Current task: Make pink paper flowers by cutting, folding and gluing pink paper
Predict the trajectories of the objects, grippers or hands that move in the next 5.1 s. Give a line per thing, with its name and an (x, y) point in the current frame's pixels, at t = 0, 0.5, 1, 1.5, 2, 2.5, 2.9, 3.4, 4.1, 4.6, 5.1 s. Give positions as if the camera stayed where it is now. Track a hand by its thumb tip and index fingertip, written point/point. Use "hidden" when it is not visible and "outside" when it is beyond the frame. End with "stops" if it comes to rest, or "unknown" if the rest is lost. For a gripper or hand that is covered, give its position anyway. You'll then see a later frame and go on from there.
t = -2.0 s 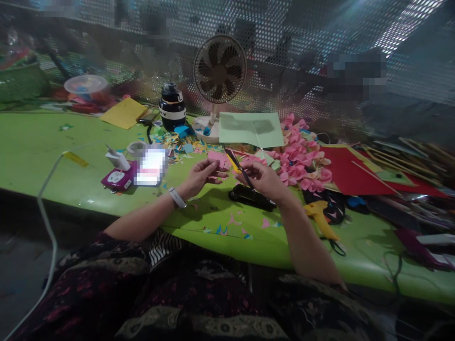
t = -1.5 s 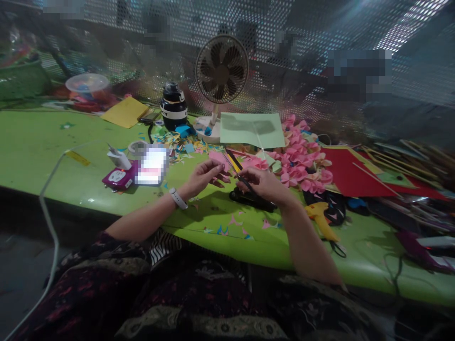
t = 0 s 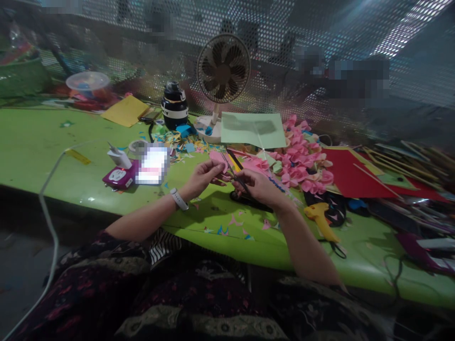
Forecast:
dark-handled scissors: (238, 182) (245, 175) (253, 169) (255, 173) (258, 181) stops
small pink paper cutout: (225, 174) (224, 172) (223, 167) (225, 168) (218, 189) (210, 211) (218, 196) (229, 174) (228, 171) (210, 175) (225, 176)
left hand: (226, 165)/(223, 169) (226, 165)/(222, 169) (219, 161)/(221, 167) (222, 166)/(227, 164) (229, 174)/(232, 165) (222, 170)/(227, 162) (218, 165)/(221, 159) (231, 180)/(232, 179) (226, 168)/(223, 172) (202, 167)/(195, 167) (210, 151)/(200, 168)
right hand: (228, 187)/(231, 181) (234, 181)/(238, 177) (254, 176)/(254, 171) (256, 180)/(256, 176) (228, 181)/(225, 181) (232, 178)/(226, 174) (209, 226)/(205, 227) (232, 173)/(231, 168) (232, 173)/(233, 167) (216, 182)/(216, 176) (221, 171)/(221, 173)

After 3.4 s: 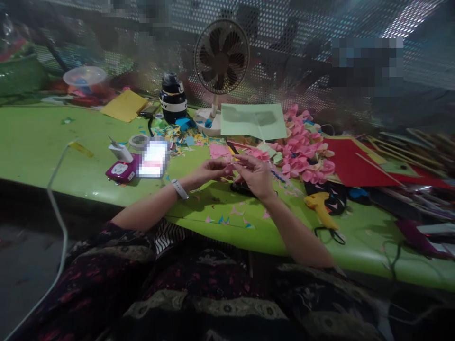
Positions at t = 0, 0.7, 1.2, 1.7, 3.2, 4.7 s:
dark-handled scissors: (258, 169) (258, 169) (258, 169) (258, 169) (256, 167) (233, 166)
small pink paper cutout: (230, 165) (229, 162) (211, 168) (226, 168) stops
left hand: (232, 171)/(233, 170) (227, 159)/(224, 164) (203, 160)/(195, 160) (210, 143)/(201, 161) (222, 158)/(218, 159) (220, 150)/(217, 154)
right hand: (233, 164)/(232, 159) (233, 163)/(234, 158) (217, 174)/(217, 169) (222, 163)/(222, 165) (259, 170)/(262, 170) (225, 174)/(237, 173)

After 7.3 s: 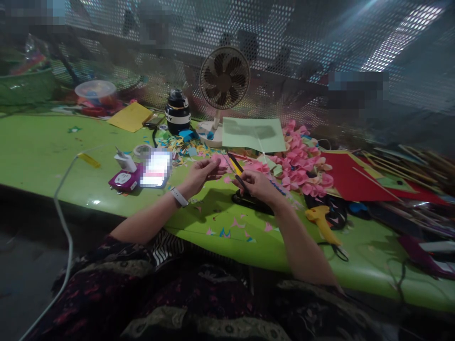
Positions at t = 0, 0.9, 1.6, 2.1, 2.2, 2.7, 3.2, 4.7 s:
dark-handled scissors: (238, 178) (239, 179) (244, 174) (254, 175) (254, 176) (255, 178) (262, 180) (262, 180)
folded pink paper petal piece: (222, 164) (221, 164) (221, 164) (222, 165) (221, 164) (206, 148) (193, 141) (228, 163)
left hand: (221, 159)/(220, 165) (221, 159)/(218, 165) (220, 157)/(217, 163) (217, 160)/(220, 163) (219, 165)/(219, 163) (207, 149)/(203, 147) (192, 138)/(188, 139) (231, 162)/(225, 159)
right hand: (230, 182)/(240, 185) (229, 182)/(241, 185) (235, 177)/(245, 180) (255, 178)/(260, 181) (255, 179)/(260, 181) (258, 182)/(263, 182) (201, 167)/(193, 162) (235, 160)/(240, 153)

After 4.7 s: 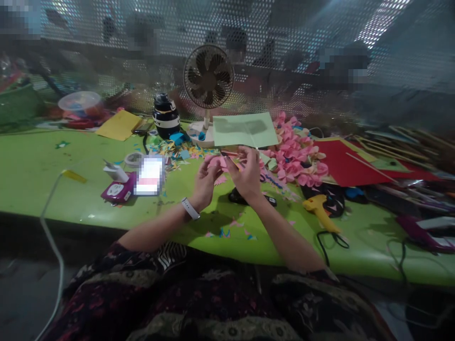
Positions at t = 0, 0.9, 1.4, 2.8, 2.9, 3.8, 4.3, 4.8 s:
folded pink paper petal piece: (220, 163) (228, 176) (229, 178) (229, 179) (229, 179) (229, 181) (236, 199) (234, 198)
left hand: (222, 162)/(217, 159) (228, 179)/(225, 181) (227, 179)/(222, 180) (228, 182)/(224, 183) (227, 182)/(223, 183) (227, 182)/(223, 184) (235, 198)/(229, 196) (234, 197)/(227, 195)
right hand: (226, 159)/(231, 152) (231, 176)/(233, 181) (231, 176)/(233, 177) (230, 177)/(229, 173) (229, 178)/(229, 174) (235, 173)/(233, 170) (228, 171)/(230, 164) (225, 174)/(227, 164)

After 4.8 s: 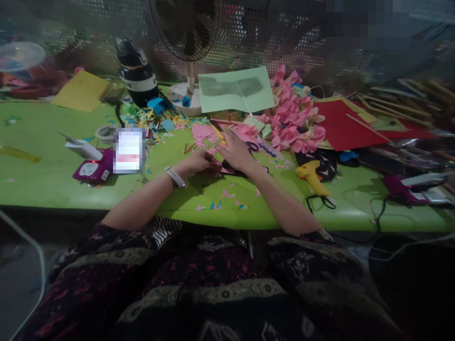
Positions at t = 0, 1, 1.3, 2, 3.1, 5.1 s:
right hand: (215, 145)/(217, 134) (213, 148)/(213, 138) (214, 148)/(213, 138) (215, 147)/(215, 141) (216, 147)/(216, 144) unknown

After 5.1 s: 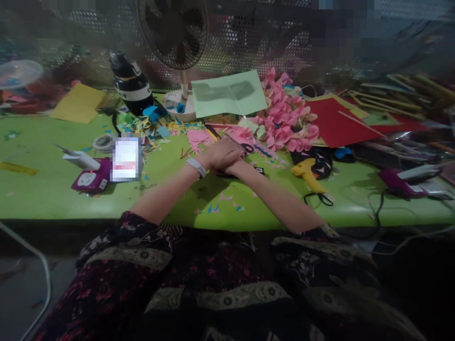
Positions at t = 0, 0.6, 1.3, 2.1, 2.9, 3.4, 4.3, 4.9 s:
folded pink paper petal piece: hidden (221, 171) (209, 153) (206, 147) stops

